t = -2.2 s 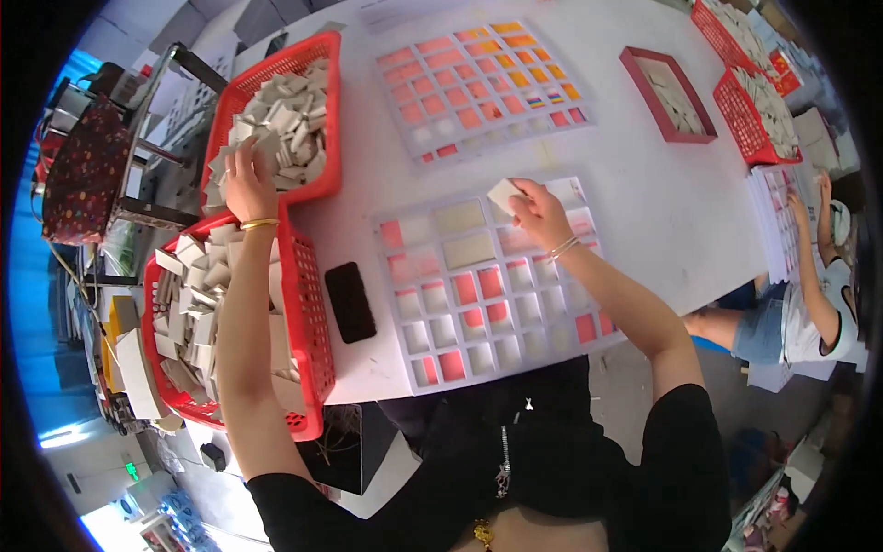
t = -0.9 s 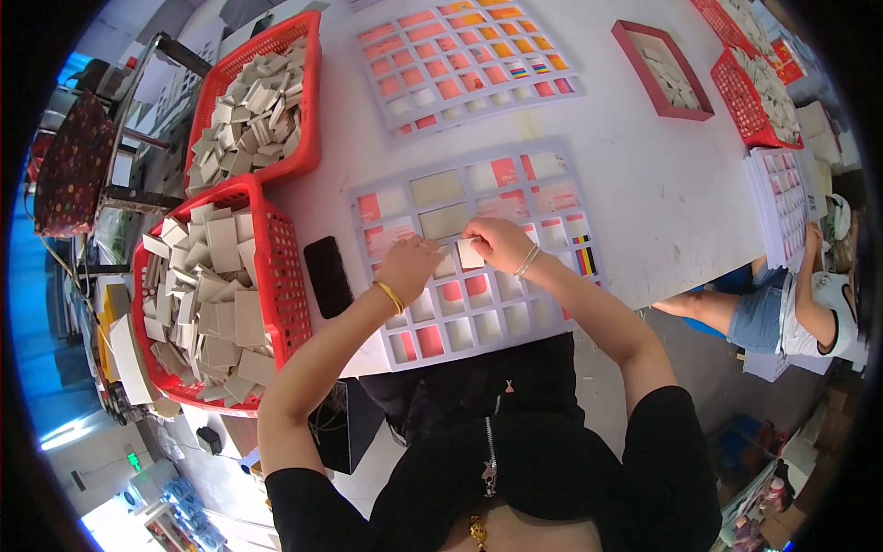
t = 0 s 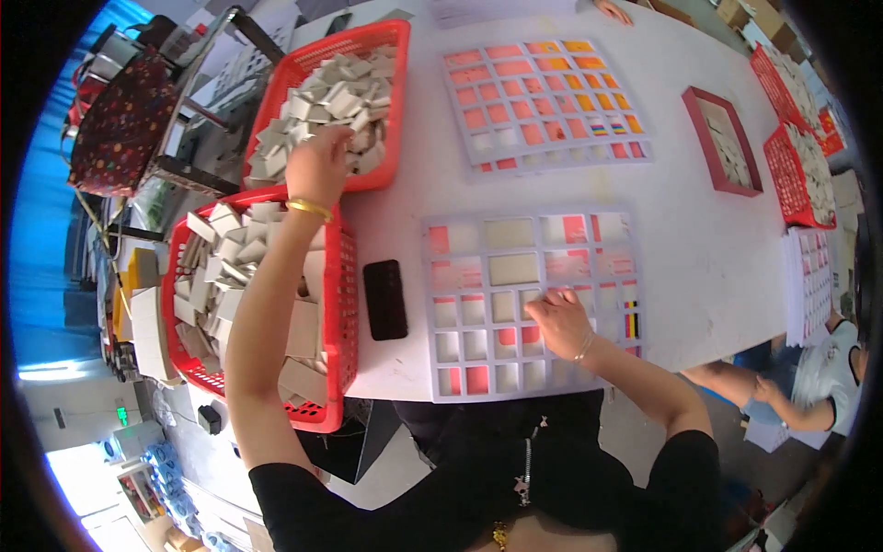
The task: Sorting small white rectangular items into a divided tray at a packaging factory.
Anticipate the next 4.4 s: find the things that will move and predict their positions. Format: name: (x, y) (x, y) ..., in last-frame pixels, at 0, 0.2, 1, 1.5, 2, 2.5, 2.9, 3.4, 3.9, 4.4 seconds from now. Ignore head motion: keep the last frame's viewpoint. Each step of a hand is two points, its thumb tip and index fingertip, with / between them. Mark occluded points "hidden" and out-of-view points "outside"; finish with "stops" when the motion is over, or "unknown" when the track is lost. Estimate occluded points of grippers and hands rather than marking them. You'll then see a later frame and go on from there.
white and pink divided tray: (533, 304) (533, 304) (533, 304) (533, 304) (533, 304) (533, 304) (533, 304) (558, 297) (721, 303) (748, 309)
small white cardboard piece: hidden hidden (359, 150) (574, 285) (532, 337) (521, 336) (523, 336) (556, 331) stops
small white cardboard piece: hidden hidden hidden (344, 147) (497, 342) (499, 341) (501, 340) (529, 334) stops
left hand: (343, 144)/(349, 134) (315, 157)/(311, 155) (319, 153)/(310, 138) (336, 141)/(327, 134) (500, 333)/(495, 327) (486, 350)/(499, 339) (487, 357)/(499, 344) (470, 364)/(451, 344) (555, 285)/(539, 253) (465, 219)/(445, 180)
right hand: (543, 322)/(530, 313) (513, 281)/(503, 270) (370, 146)/(371, 144) (590, 286)/(585, 268) (547, 333)/(546, 323) (532, 343)/(525, 336) (535, 354)/(526, 340) (653, 309)/(666, 296) (750, 285)/(771, 277) (634, 182)/(653, 166)

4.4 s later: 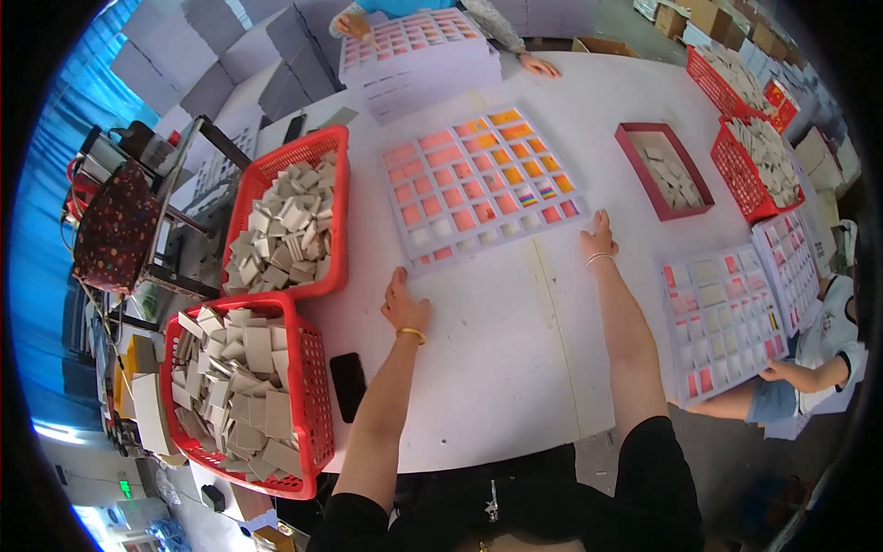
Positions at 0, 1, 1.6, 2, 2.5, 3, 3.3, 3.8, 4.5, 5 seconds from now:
large white cardboard piece: hidden hidden hidden hidden (299, 332) (500, 282) (495, 276) (469, 299) stops
large white cardboard piece: hidden hidden hidden (255, 419) (279, 419) (449, 333) (480, 330) stops
left hand: (421, 302)/(398, 269) (409, 484)/(403, 467) (293, 412)/(278, 403) (264, 430)/(256, 429) (278, 433)/(265, 425) (431, 329)/(433, 319) (460, 319)/(465, 311) (459, 350)/(476, 340) (455, 327)/(469, 317) (304, 258)/(287, 242)
right hand: (582, 233)/(599, 212) (655, 336)/(655, 325) (294, 376)/(293, 359) (301, 396)/(299, 380) (317, 310)/(318, 295) (520, 279)/(520, 268) (514, 274)/(514, 264) (485, 282)/(479, 276) (498, 308)/(489, 305) (367, 232)/(354, 219)

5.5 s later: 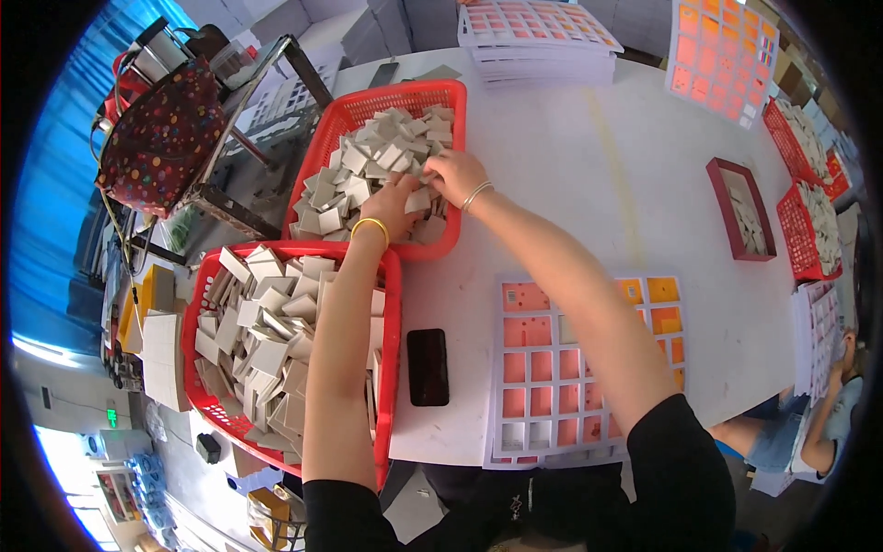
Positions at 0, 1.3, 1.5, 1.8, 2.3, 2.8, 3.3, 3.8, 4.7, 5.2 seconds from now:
small white cardboard piece: (418, 200) (572, 364) stops
small white cardboard piece: hidden hidden hidden hidden hidden hidden hidden (558, 290) (576, 389) (576, 387)
small white cardboard piece: hidden hidden hidden hidden hidden hidden hidden (503, 299) (550, 391) (553, 388)
left hand: (412, 216)/(412, 190) (570, 349)/(569, 355) (563, 348)/(570, 348) (537, 368)/(559, 360) (538, 375)/(550, 369) (374, 211)/(371, 206) (322, 213)/(317, 207) (499, 296)/(505, 279) (547, 396)/(555, 389) (549, 406)/(562, 396)
right hand: (435, 179)/(430, 169) (599, 349)/(595, 343) (594, 348)/(590, 343) (590, 361)/(588, 356) (598, 365)/(596, 365) (435, 211)/(432, 209) (425, 221)/(425, 213) (565, 290)/(570, 280) (589, 393)/(586, 387) (586, 397)/(583, 389)

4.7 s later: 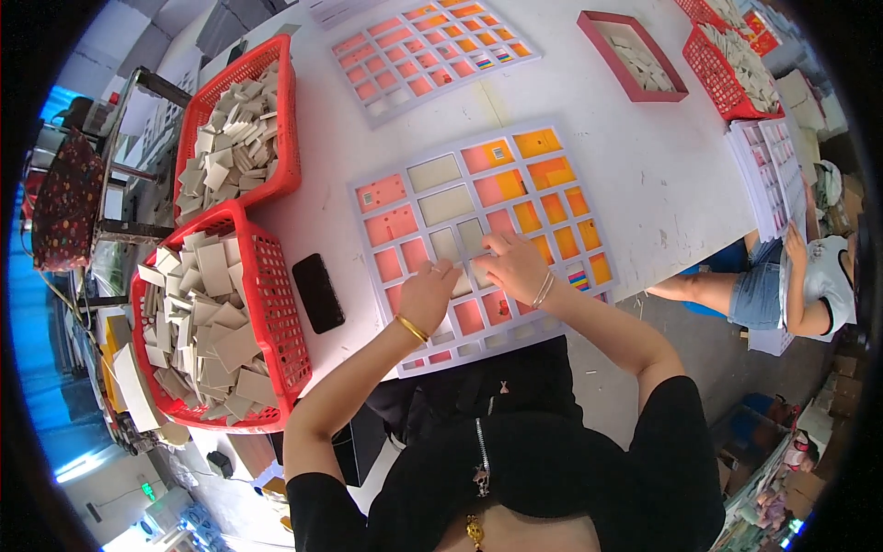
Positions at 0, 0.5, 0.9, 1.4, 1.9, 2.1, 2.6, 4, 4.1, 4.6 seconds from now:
pink and orange divided tray: (477, 237) (477, 237) (480, 234) (580, 208) (684, 196) (679, 220) (679, 220) hidden hidden hidden
large white cardboard piece: hidden hidden hidden hidden hidden hidden (225, 334) (465, 173) (457, 192) (429, 203)
large white cardboard piece: hidden hidden hidden hidden hidden hidden (258, 376) (458, 231) (459, 231) (446, 235)
left hand: (448, 286)/(453, 277) (452, 296)/(464, 283) (398, 312)/(371, 286) (493, 296)/(472, 256) (456, 303)/(451, 268) (258, 341)/(246, 326) (266, 393)/(247, 386) (433, 227)/(437, 216) (437, 236)/(442, 223) (433, 256)/(432, 242)
right hand: (490, 271)/(484, 266) (491, 277)/(486, 270) (588, 219)/(605, 205) (699, 207)/(693, 205) (661, 141)/(672, 123) (436, 168)/(420, 142) (254, 339)/(245, 324) (485, 167)/(489, 151) (472, 181)/(474, 169) (444, 192)/(444, 181)

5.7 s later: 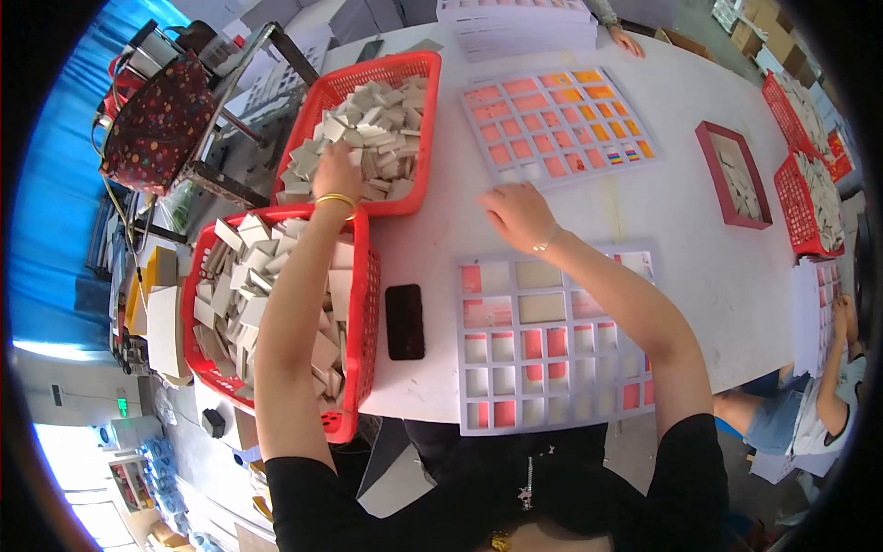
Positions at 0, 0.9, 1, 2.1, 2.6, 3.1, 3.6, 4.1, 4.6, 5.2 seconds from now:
small white cardboard piece: hidden (454, 196) (507, 230) (555, 337) stops
small white cardboard piece: hidden (330, 159) (330, 154) (531, 340) stops
small white cardboard piece: hidden hidden hidden hidden hidden hidden (407, 169) (567, 353) (552, 367) (548, 367)
small white cardboard piece: hidden hidden hidden hidden hidden hidden hidden (484, 249) (522, 367) (525, 368)
left hand: (352, 165)/(348, 147) (328, 161)/(313, 151) (326, 153)/(311, 146) (518, 341)/(526, 334) (364, 167)/(359, 168) (368, 190)/(356, 177) (332, 160)/(327, 146) (476, 241)/(478, 222) (518, 359)/(522, 349) (518, 384)/(528, 373)
right hand: (491, 213)/(485, 204) (472, 188)/(470, 171) (521, 226)/(519, 212) (557, 343)/(558, 343) (440, 202)/(438, 191) (403, 174)/(404, 169) (417, 164)/(423, 159) (577, 350)/(577, 340) (561, 363)/(557, 354) (558, 378)/(556, 374)

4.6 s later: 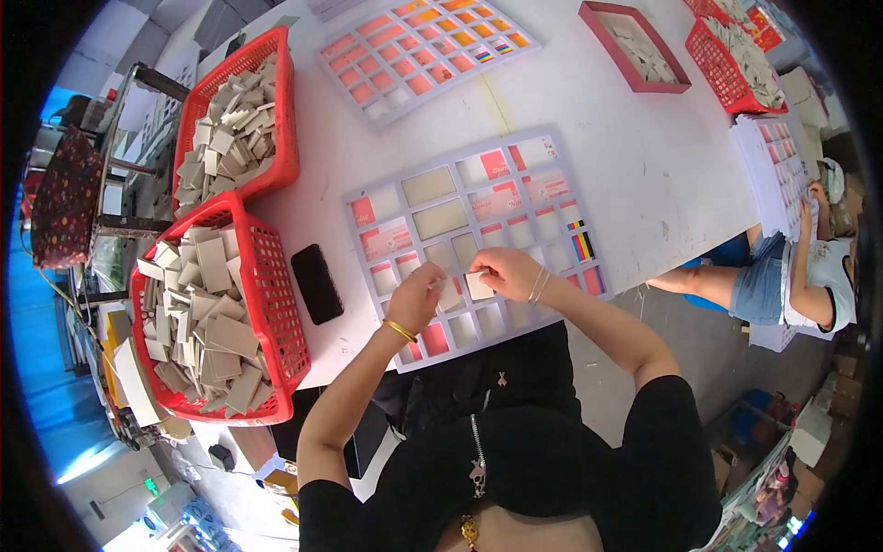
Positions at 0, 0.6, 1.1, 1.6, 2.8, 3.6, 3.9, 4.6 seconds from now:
white and pink divided tray: (473, 247) (473, 247) (473, 246) (646, 202) (788, 181) hidden hidden hidden
pink and orange divided tray: (425, 50) (425, 50) (425, 50) (425, 50) (444, 98) (439, 96) (441, 93) (498, 334)
white and pink divided tray: hidden hidden hidden hidden (424, 50) (428, 43) (429, 40) (463, 234)
left hand: (439, 286)/(439, 275) (448, 312)/(455, 298) (408, 333)/(379, 311) (525, 245)/(513, 205) (368, 165)/(343, 142) (348, 145)/(331, 117) (347, 143)/(328, 121) (391, 377)/(375, 359)
right hand: (484, 277)/(477, 269) (488, 294)/(486, 291) (584, 233)/(603, 211) (722, 182)/(745, 177) (536, 74)/(541, 74) (536, 77)/(540, 79) (538, 72)/(540, 74) (612, 256)/(607, 262)

